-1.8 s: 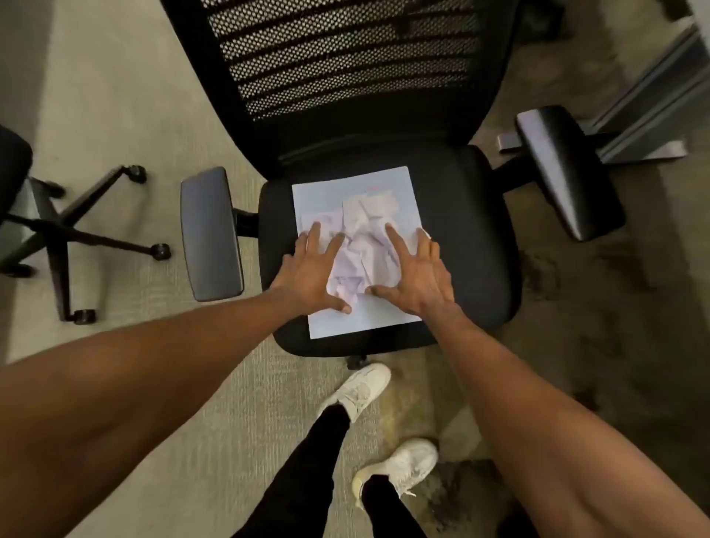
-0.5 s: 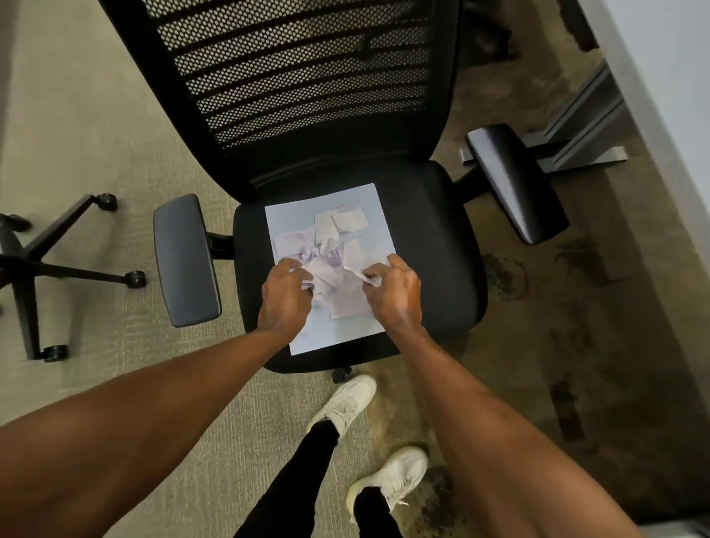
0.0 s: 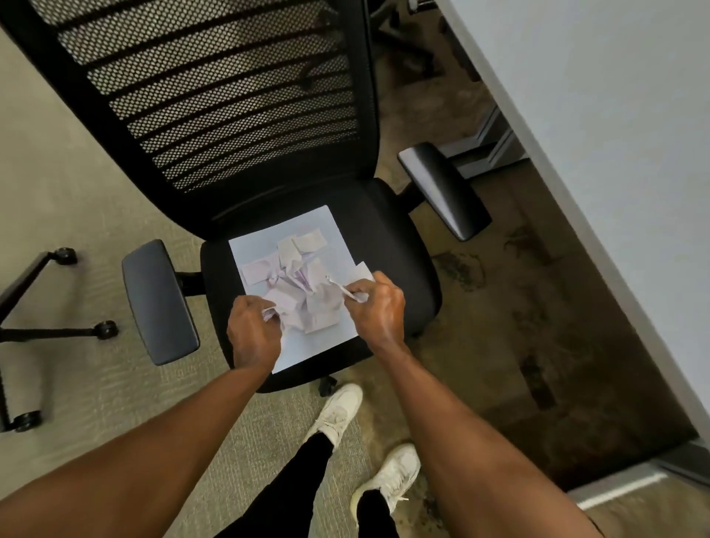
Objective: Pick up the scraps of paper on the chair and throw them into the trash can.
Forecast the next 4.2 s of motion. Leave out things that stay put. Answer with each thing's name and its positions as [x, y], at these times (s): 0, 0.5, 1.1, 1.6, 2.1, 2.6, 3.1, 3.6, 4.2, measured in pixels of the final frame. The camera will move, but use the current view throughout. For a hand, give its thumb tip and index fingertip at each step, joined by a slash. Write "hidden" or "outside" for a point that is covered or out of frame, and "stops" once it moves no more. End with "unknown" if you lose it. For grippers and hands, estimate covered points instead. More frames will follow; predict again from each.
bunch of paper scraps: [270, 313] [281, 319] [456, 388] outside outside outside hidden hidden hidden
bunch of paper scraps: [353, 284] [368, 298] [501, 432] outside outside outside hidden hidden hidden
left hand: [268, 319]/[269, 311] [283, 325]/[286, 315] [437, 400]/[447, 389] outside outside outside outside [510, 476]/[508, 469] [375, 334]/[371, 334]
right hand: [346, 298]/[349, 290] [364, 310]/[364, 303] [497, 446]/[504, 436] outside outside outside outside [527, 488]/[543, 477] [412, 357]/[423, 333]

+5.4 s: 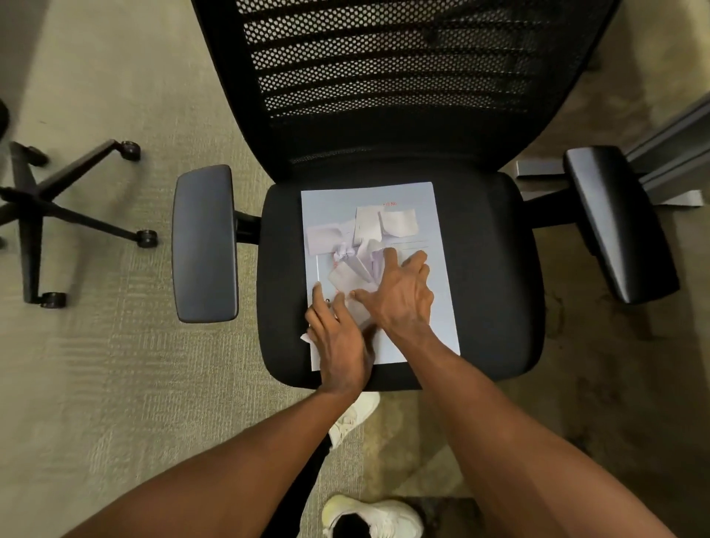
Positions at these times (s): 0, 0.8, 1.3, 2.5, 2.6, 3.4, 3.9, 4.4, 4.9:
bunch of paper scraps: hidden hidden hidden [354, 315] [353, 316] [449, 395] [521, 503] outside outside
bunch of paper scraps: hidden [384, 283] [379, 291] [382, 292] [391, 299] [498, 412] outside outside outside
small white paper scrap: hidden hidden hidden hidden hidden [396, 403] [422, 425] [447, 445] [447, 445]
left hand: [372, 332]/[341, 300] [375, 324]/[359, 312] [392, 322]/[329, 303] [350, 325]/[351, 308] [346, 328]/[352, 312] [433, 394]/[443, 388] [509, 499]/[515, 491] outside outside
right hand: [352, 288]/[386, 257] [401, 287]/[405, 283] [388, 276]/[409, 256] [383, 299]/[387, 294] [390, 305]/[391, 301] [494, 413]/[501, 418] outside outside outside

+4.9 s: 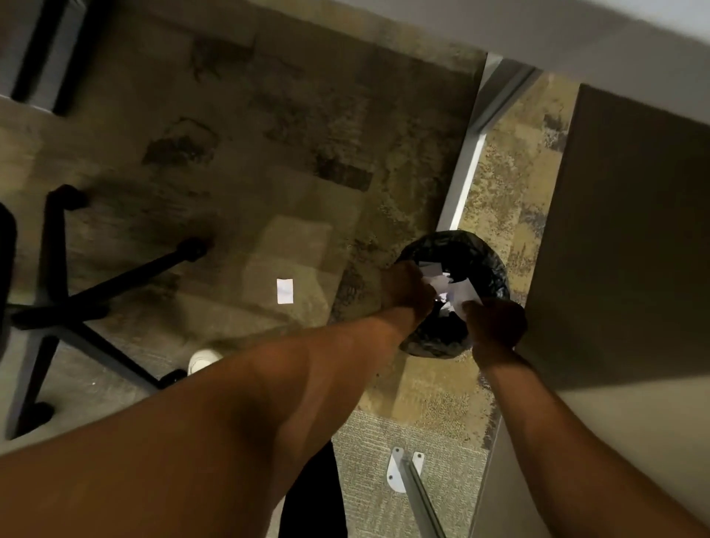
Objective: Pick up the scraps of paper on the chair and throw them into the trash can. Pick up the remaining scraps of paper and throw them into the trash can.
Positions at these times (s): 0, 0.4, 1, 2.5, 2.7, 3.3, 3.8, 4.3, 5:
bunch of paper scraps: [461, 296] [446, 297] hidden hidden hidden hidden hidden hidden hidden
bunch of paper scraps: hidden hidden hidden outside outside outside outside outside [12, 236]
left hand: [426, 285]/[416, 277] [438, 285]/[425, 279] [350, 306]/[343, 309] outside outside outside outside outside outside
right hand: [467, 301]/[472, 307] [454, 296]/[465, 293] [381, 289]/[386, 282] outside outside outside outside outside [15, 236]/outside

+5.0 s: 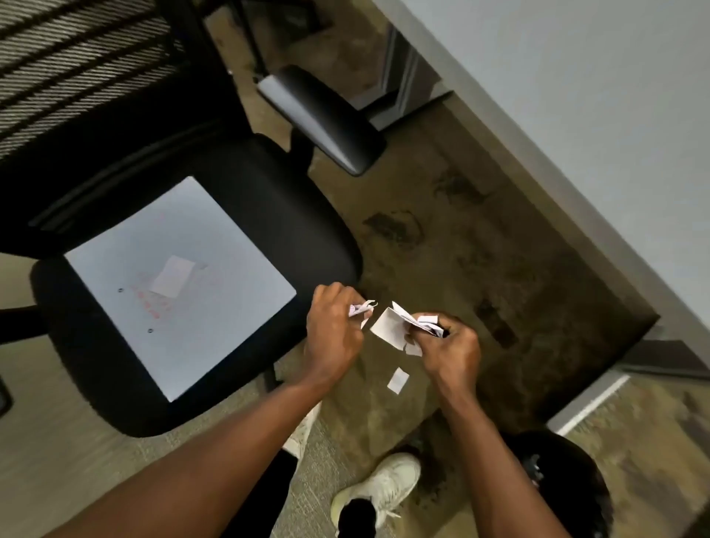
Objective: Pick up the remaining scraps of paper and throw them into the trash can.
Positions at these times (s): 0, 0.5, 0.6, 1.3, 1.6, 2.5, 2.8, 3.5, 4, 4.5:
bunch of paper scraps: [362, 311] [488, 422] [513, 446] [590, 500] [587, 500] hidden hidden hidden hidden hidden
bunch of paper scraps: [404, 327] [521, 464] [541, 491] outside [606, 532] hidden hidden hidden hidden hidden
rectangular white paper scrap: [173, 276] [173, 276] [173, 276] [173, 276] [173, 276] [173, 276] [173, 276] [173, 276] [192, 268] [273, 302]
left hand: [364, 310]/[359, 313] [505, 435]/[494, 421] [529, 462]/[517, 448] outside/[589, 518] outside/[603, 526] [472, 441]/[468, 445] [401, 352]/[397, 357] [201, 284]/[166, 267] [187, 284]/[177, 289] [262, 282]/[256, 300]
right hand: [410, 332]/[411, 319] [524, 469]/[533, 470] [544, 499]/[555, 497] outside outside [498, 425]/[498, 420] [428, 379]/[425, 376] [310, 335]/[303, 333] [319, 358]/[313, 353] [305, 330]/[340, 291]

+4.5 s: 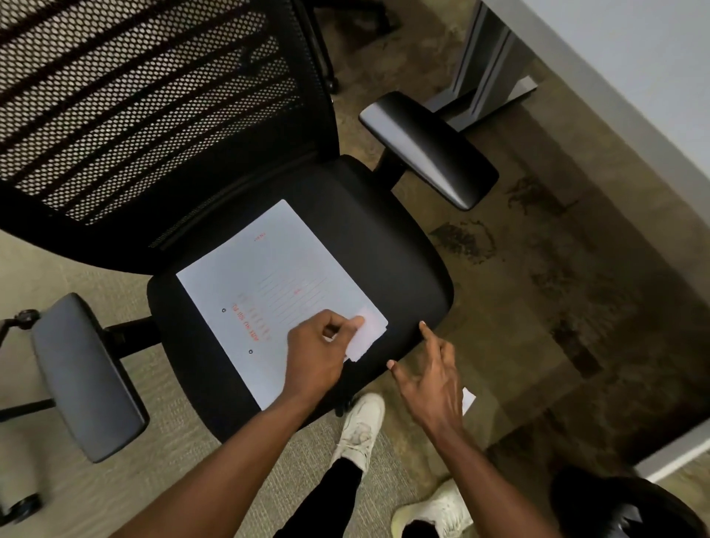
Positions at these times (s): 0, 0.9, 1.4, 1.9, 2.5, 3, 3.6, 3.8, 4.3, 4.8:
small white paper scrap: [467, 400] [467, 400] [467, 400] [459, 406] [462, 404] [463, 403] [487, 399] [509, 425] outside outside
rectangular white paper scrap: [364, 335] [459, 339] [457, 336] [452, 331] [453, 335] [452, 333] [478, 364] [510, 405] outside outside
left hand: [357, 317]/[350, 334] [464, 336]/[447, 332] [472, 340]/[445, 321] [466, 335]/[446, 313] [470, 342]/[444, 318] [468, 339]/[442, 318] [490, 361]/[472, 356] [522, 400]/[512, 405] outside outside
right hand: [392, 361]/[426, 323] [470, 450]/[481, 419] [466, 417]/[474, 402] [458, 409]/[463, 399] [457, 416]/[473, 394] [465, 410]/[462, 402] [485, 403]/[495, 403] [508, 432]/[518, 434] outside outside

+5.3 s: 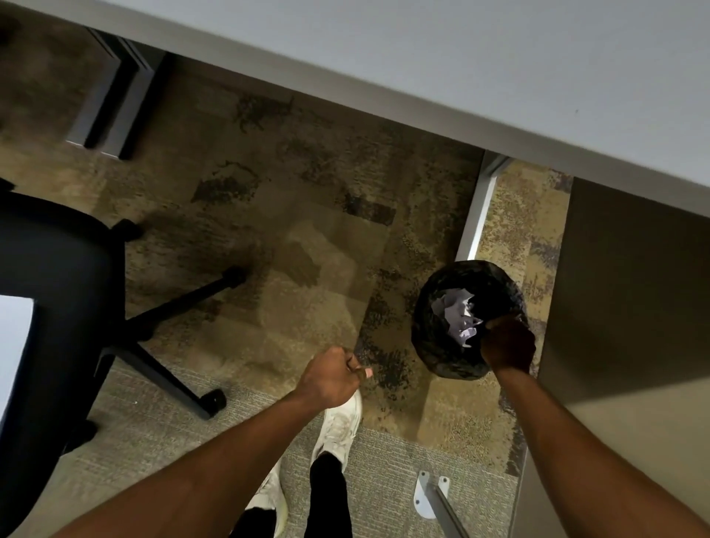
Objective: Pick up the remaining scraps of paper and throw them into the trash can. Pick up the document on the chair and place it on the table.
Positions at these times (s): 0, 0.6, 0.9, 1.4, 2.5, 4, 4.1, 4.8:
white document folder with red print: [12, 338] [12, 338] [12, 338] [12, 338] outside outside outside outside
left hand: [371, 369]/[355, 380] [290, 348]/[278, 364] [97, 340]/[93, 357] outside outside outside outside outside
right hand: [488, 333]/[489, 330] [351, 336]/[352, 343] [193, 314]/[186, 311] outside outside unknown

